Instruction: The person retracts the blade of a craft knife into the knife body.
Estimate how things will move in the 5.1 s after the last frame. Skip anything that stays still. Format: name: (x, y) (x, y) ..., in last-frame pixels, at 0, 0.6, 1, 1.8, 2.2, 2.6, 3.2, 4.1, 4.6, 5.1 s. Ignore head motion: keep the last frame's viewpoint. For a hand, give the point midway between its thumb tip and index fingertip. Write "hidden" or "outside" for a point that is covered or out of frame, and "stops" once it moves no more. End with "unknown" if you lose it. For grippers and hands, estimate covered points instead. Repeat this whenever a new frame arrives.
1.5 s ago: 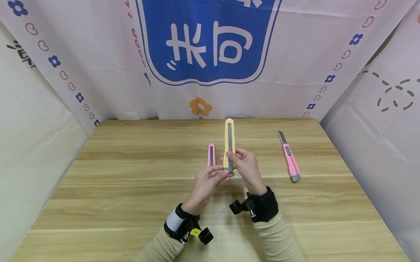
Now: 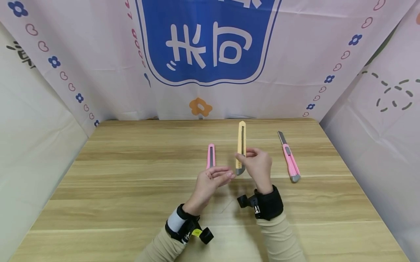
yellow craft knife: (241, 148) (253, 153) (252, 160) (251, 162) stops
left hand: (224, 171) (222, 170) (220, 169) stops
right hand: (234, 152) (246, 156) (245, 163) (245, 167) (244, 167) (244, 167) (246, 165) (280, 162) (287, 173) (287, 173)

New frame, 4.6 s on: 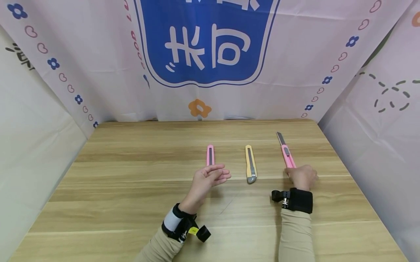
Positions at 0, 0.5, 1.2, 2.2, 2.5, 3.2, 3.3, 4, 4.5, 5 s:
pink craft knife: (289, 161) (289, 161) (289, 161) (292, 154) (289, 151) (277, 143) (274, 142) (252, 141) (234, 144) (224, 148)
right hand: (286, 173) (286, 174) (284, 173) (285, 164) (282, 160) (270, 153) (267, 152) (246, 152) (229, 157) (220, 161)

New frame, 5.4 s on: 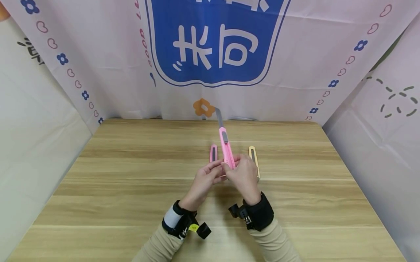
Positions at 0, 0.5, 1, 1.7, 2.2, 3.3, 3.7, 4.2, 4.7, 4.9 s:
pink craft knife: (226, 150) (226, 152) (226, 153) (228, 153) (236, 158) (241, 162) stops
left hand: (218, 163) (220, 168) (219, 168) (224, 172) (229, 179) (231, 183) stops
right hand: (222, 162) (220, 164) (218, 166) (225, 157) (227, 150) (233, 147) stops

